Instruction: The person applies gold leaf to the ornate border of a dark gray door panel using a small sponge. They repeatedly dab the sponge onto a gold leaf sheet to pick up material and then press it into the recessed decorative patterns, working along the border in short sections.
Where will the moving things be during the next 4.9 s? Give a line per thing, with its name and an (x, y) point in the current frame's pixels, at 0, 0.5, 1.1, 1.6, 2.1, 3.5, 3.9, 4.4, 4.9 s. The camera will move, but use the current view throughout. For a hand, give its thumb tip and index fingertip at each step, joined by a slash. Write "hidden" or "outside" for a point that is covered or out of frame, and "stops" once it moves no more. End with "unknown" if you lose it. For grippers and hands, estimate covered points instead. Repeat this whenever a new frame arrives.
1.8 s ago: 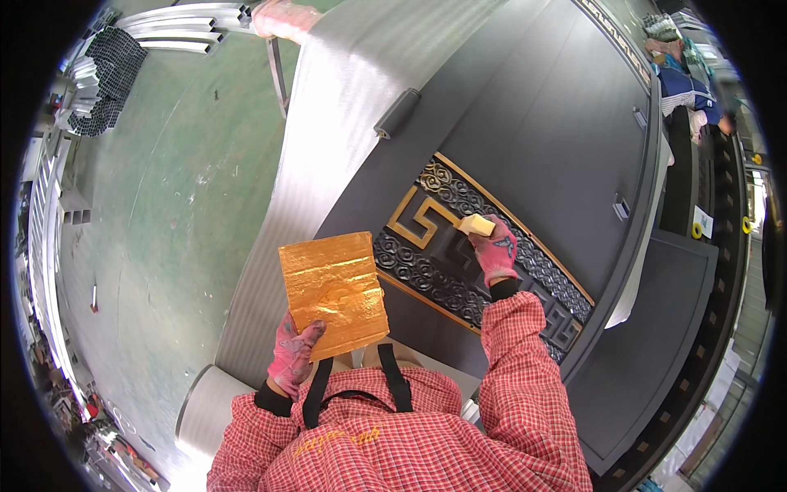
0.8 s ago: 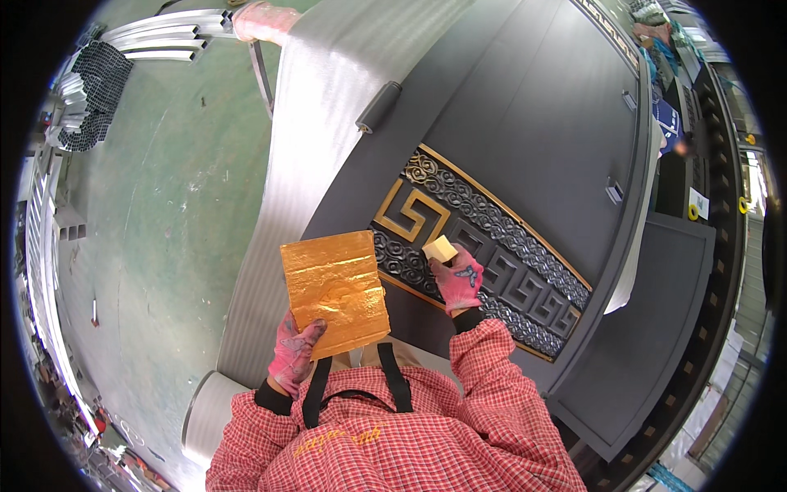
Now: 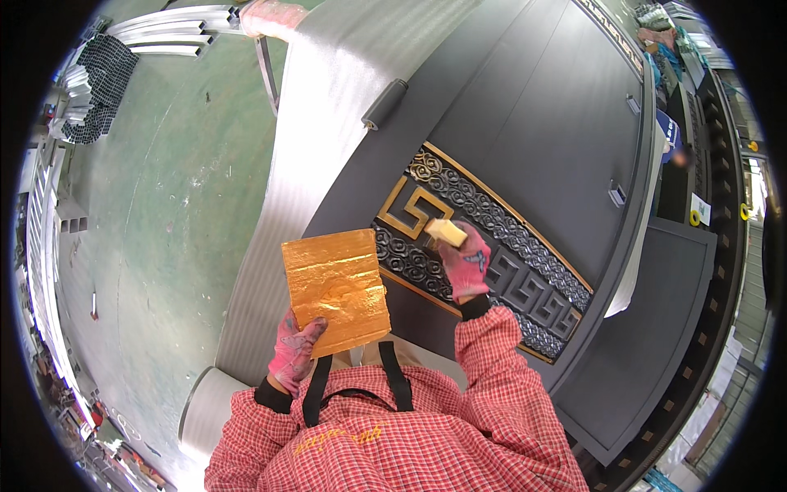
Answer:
small yellow sponge: (446, 232) (446, 223) (438, 197) (429, 201) (441, 182) (443, 189) (422, 213) (443, 215) (411, 230)
right hand: (439, 237)/(450, 225) (442, 228)/(449, 214) (431, 208)/(433, 193) (440, 198)/(435, 186) (440, 189)/(441, 174) (439, 196)/(442, 181) (433, 209)/(431, 196) (439, 226)/(439, 213) (422, 228)/(415, 213)

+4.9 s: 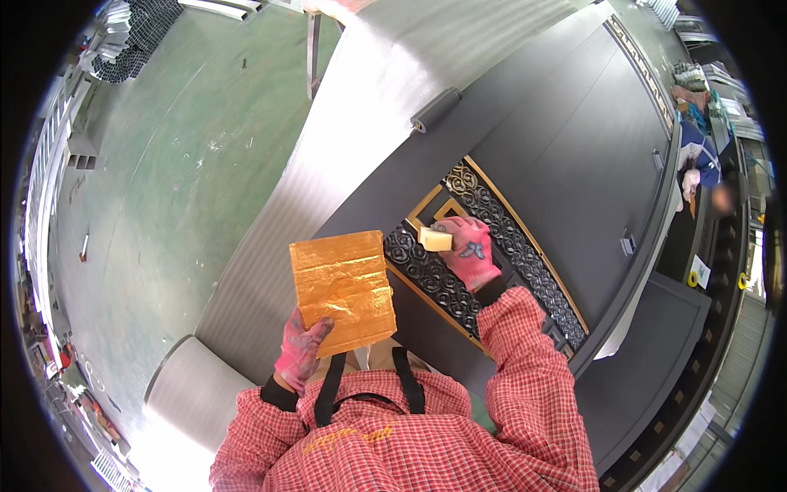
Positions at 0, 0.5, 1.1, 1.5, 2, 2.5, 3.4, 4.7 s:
small yellow sponge: (435, 240) (445, 216) (437, 222) (435, 221) (453, 204) (426, 260) (457, 216) (479, 221)
right hand: (446, 240)/(443, 225) (443, 228)/(442, 214) (435, 230)/(444, 215) (440, 223)/(446, 208) (452, 208)/(464, 195) (420, 271)/(419, 251) (464, 212)/(467, 199) (482, 227)/(484, 213)

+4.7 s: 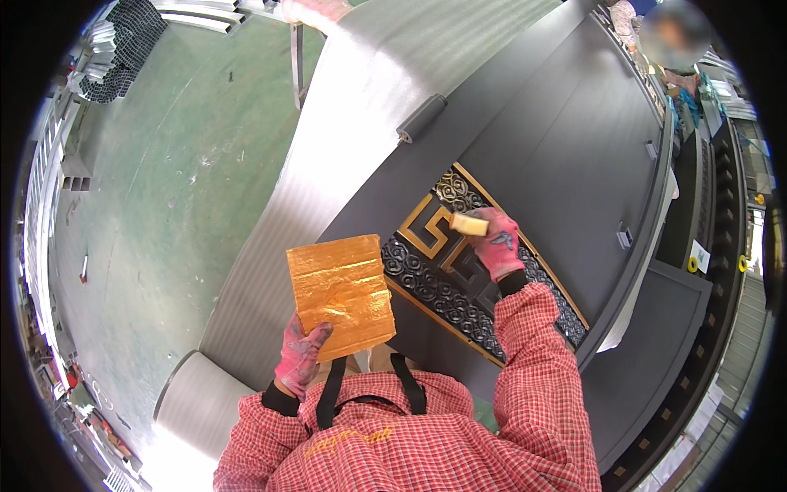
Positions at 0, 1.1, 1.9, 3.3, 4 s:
small yellow sponge: (469, 224) (382, 309) (464, 203) (468, 222) (427, 240)
left hand: (326, 327)/(320, 300) (342, 323)/(335, 301) (328, 330)/(325, 305) (333, 326)/(328, 306) (325, 329)/(317, 306)
right hand: (472, 229)/(473, 215) (390, 308)/(380, 288) (457, 211)/(462, 197) (461, 232)/(470, 217) (425, 249)/(432, 236)

